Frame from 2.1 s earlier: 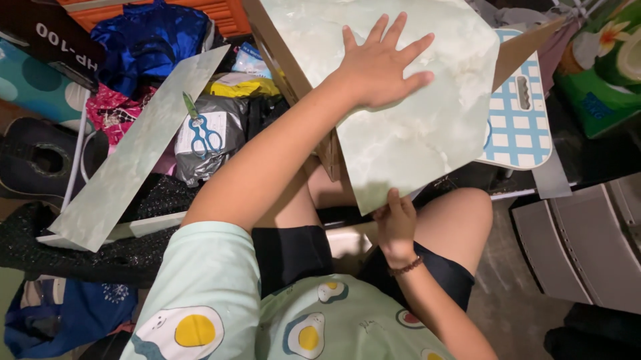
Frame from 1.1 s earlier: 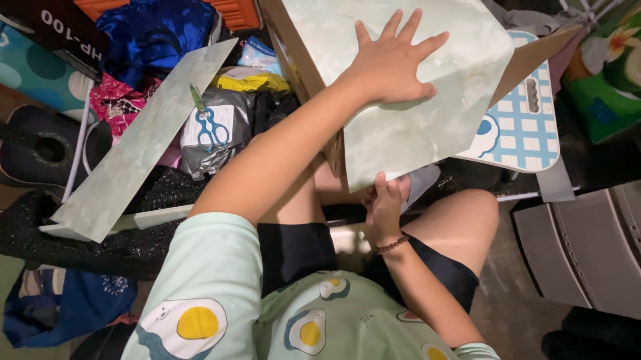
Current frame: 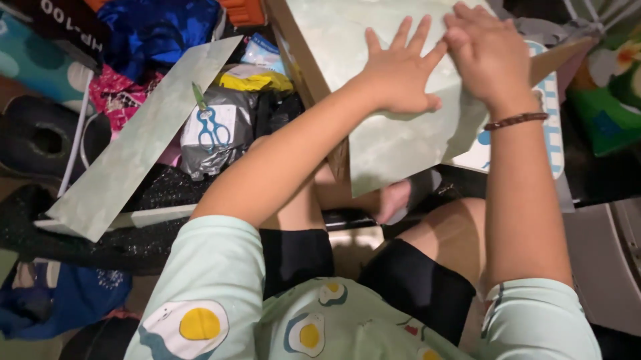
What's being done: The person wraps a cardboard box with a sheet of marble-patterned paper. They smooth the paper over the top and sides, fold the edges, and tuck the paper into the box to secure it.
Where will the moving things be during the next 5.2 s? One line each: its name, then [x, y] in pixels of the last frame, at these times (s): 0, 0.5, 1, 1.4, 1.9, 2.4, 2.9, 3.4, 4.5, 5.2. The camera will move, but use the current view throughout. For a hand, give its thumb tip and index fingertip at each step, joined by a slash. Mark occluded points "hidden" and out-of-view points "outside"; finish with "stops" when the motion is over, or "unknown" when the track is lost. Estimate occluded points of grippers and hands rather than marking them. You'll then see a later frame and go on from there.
brown cardboard box: [396, 65] [400, 62] [387, 58] [386, 55] [384, 52] [396, 54] stops
large green marble-patterned paper sheet: [406, 85] [415, 76] [395, 75] [393, 70] [397, 67] [404, 64] stops
left hand: [435, 111]/[449, 40] [382, 135]/[390, 51] [390, 107]/[387, 58] [383, 110]/[376, 71] [314, 132]/[318, 103] [341, 167]/[336, 162] [334, 172]/[327, 164] [339, 164]/[333, 164] [342, 143]/[327, 140] [339, 132]/[334, 138]
right hand: [461, 27]/[462, 11] [463, 40]/[461, 22] [480, 55]/[475, 34] [405, 89]/[422, 51] [468, 80]/[491, 50] [468, 105]/[478, 97] [459, 106]/[467, 101] [459, 105]/[466, 102] [458, 108]/[462, 101] [455, 108]/[461, 107]

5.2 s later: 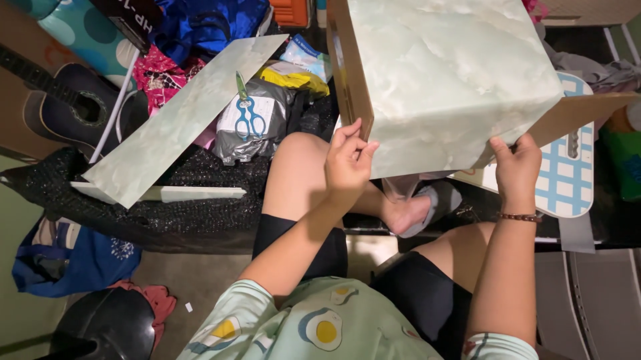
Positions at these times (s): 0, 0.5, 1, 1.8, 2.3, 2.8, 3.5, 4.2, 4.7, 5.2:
brown cardboard box: [446, 76] [448, 77] [446, 77] [445, 76] [443, 78] [437, 81] [437, 83] [439, 82] [439, 80] [430, 68]
large green marble-patterned paper sheet: [453, 86] [455, 86] [453, 87] [453, 85] [450, 86] [447, 89] [443, 90] [446, 91] [443, 90] [437, 75]
silvery backing film: hidden hidden hidden hidden [410, 185] [408, 187] [398, 174] stops
left hand: [376, 143]/[370, 148] [370, 144]/[363, 150] [370, 169]/[357, 169] [365, 160]/[359, 163] [369, 168]/[362, 164] [368, 167]/[365, 168] [367, 168]/[362, 170] [364, 162]/[359, 166] [363, 162]/[357, 168] [362, 159]/[360, 160]
right hand: [492, 138]/[498, 138] [492, 139]/[501, 139] [491, 142]/[498, 138] [489, 141]/[499, 140] [450, 178]/[455, 169] [430, 182]/[438, 188] [493, 162]/[500, 153] [473, 147]/[478, 149] [518, 89]/[558, 50] [425, 93]/[455, 62]

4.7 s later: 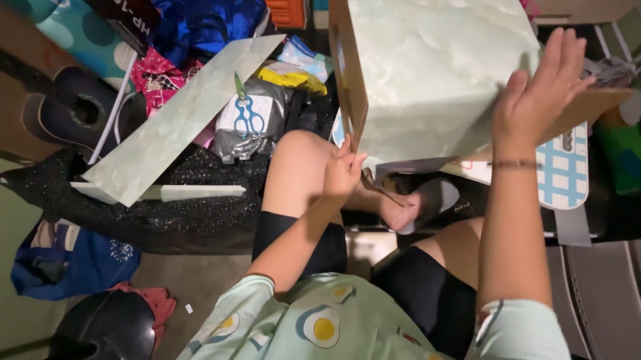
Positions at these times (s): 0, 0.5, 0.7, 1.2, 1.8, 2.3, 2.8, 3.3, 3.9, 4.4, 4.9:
brown cardboard box: [436, 74] [427, 61] [424, 63] [421, 67] [425, 69] [425, 71] [433, 77] [434, 78] [437, 74] [436, 72] [434, 63]
large green marble-patterned paper sheet: [441, 82] [434, 67] [430, 69] [429, 72] [437, 75] [438, 76] [442, 83] [444, 84] [445, 82] [446, 79] [443, 68]
silvery backing film: [403, 170] [403, 170] [403, 170] [403, 170] [403, 170] [403, 170] [400, 169] [399, 176] [391, 186] [361, 174] [361, 174]
right hand: [512, 77]/[549, 39] [423, 84]/[451, 53] [394, 93]/[432, 56] [349, 112]/[405, 65] [361, 112]/[404, 71] [366, 116]/[401, 66] [449, 162]/[451, 154] [402, 181]/[403, 175] [424, 193]/[428, 183] [465, 138]/[494, 138] [375, 134]/[415, 118]

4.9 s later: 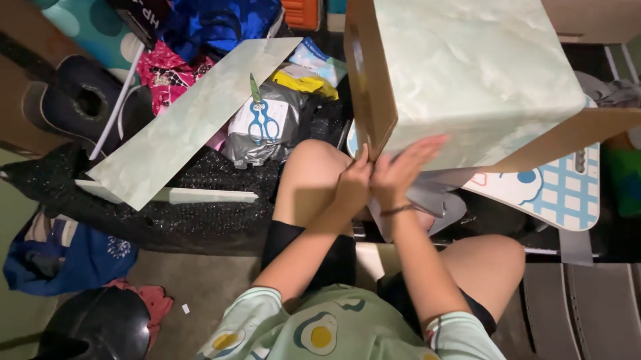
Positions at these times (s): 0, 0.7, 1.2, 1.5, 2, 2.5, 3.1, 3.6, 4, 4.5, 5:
brown cardboard box: [466, 82] [464, 91] [457, 92] [459, 95] [462, 91] [466, 93] [464, 94] [473, 90] [464, 88] stops
large green marble-patterned paper sheet: [476, 88] [474, 97] [471, 97] [473, 100] [471, 97] [476, 99] [473, 101] [480, 97] [471, 93] stops
silvery backing film: [426, 194] [426, 194] [426, 194] [426, 194] [426, 194] [410, 193] [417, 194] [398, 180] stops
right hand: [398, 151]/[443, 138] [454, 134]/[494, 92] [385, 139]/[438, 84] [391, 137]/[436, 85] [458, 134]/[464, 113] [436, 189]/[430, 188] [412, 205]/[418, 198] [452, 212]/[455, 209] [555, 99]/[550, 92] [457, 127]/[504, 115] [415, 136]/[450, 93]

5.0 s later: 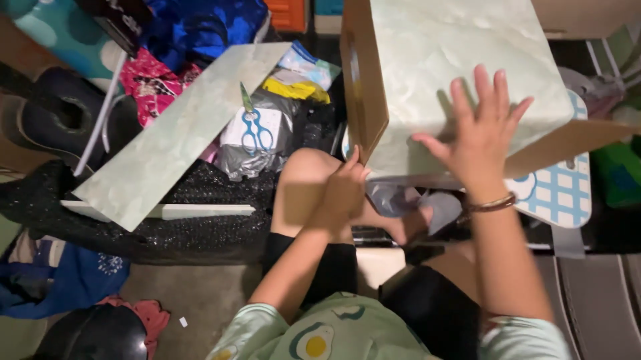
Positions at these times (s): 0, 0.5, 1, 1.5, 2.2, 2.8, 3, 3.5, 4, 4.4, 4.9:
brown cardboard box: [459, 86] [456, 84] [456, 82] [459, 83] [462, 90] [469, 97] [469, 100] [473, 104] [472, 102] [473, 104] [468, 107]
large green marble-patterned paper sheet: [466, 92] [465, 89] [465, 88] [469, 89] [468, 96] [473, 106] [473, 108] [478, 112] [477, 110] [472, 114] [469, 114]
silvery backing film: [396, 195] [396, 195] [396, 195] [396, 195] [396, 195] [413, 183] [420, 181] [432, 177] [427, 180] [474, 174] [474, 174]
left hand: [369, 172]/[362, 174] [414, 128]/[385, 72] [391, 155]/[397, 92] [393, 129]/[401, 98] [403, 144]/[400, 89] [470, 135]/[505, 76] [460, 137]/[505, 78] [445, 140]/[508, 85] [448, 138]/[508, 84] [467, 137]/[504, 94] [464, 136]/[502, 90]
right hand: [414, 137]/[449, 93] [407, 139]/[443, 91] [406, 143]/[441, 92] [407, 142]/[443, 92] [500, 168]/[520, 160] [416, 185]/[413, 184] [419, 181]/[412, 178] [407, 183]/[404, 191] [411, 194]/[409, 198] [419, 174]/[412, 177] [411, 164]/[405, 169]

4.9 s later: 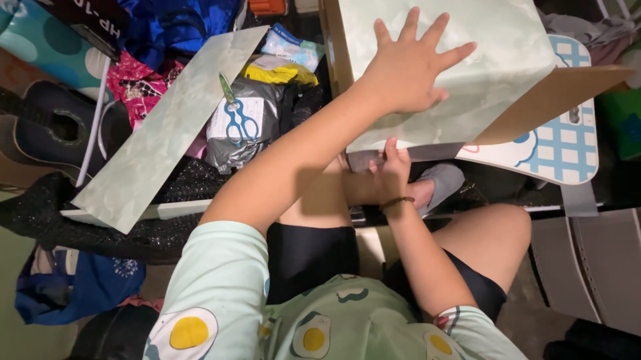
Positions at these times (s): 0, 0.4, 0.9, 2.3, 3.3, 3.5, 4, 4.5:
brown cardboard box: [439, 68] [431, 61] [420, 40] [429, 57] [422, 49] [417, 49] [417, 52] [420, 55]
large green marble-patterned paper sheet: [445, 76] [439, 69] [431, 48] [438, 66] [436, 56] [428, 56] [428, 60] [433, 63]
silvery backing film: [411, 155] [411, 155] [411, 155] [411, 155] [411, 155] [411, 155] [382, 156] [419, 189]
left hand: [437, 101]/[474, 43] [410, 107]/[475, 39] [409, 90]/[469, 31] [443, 72]/[462, 46] [441, 61]/[459, 33] [441, 65]/[459, 38] [440, 68]/[459, 39] [441, 80]/[461, 49]
right hand: [394, 137]/[388, 143] [456, 124]/[477, 122] [418, 127]/[432, 127] [512, 91]/[547, 89] [361, 128]/[399, 116] [410, 140]/[448, 138] [402, 154]/[412, 152] [421, 203]/[429, 196]

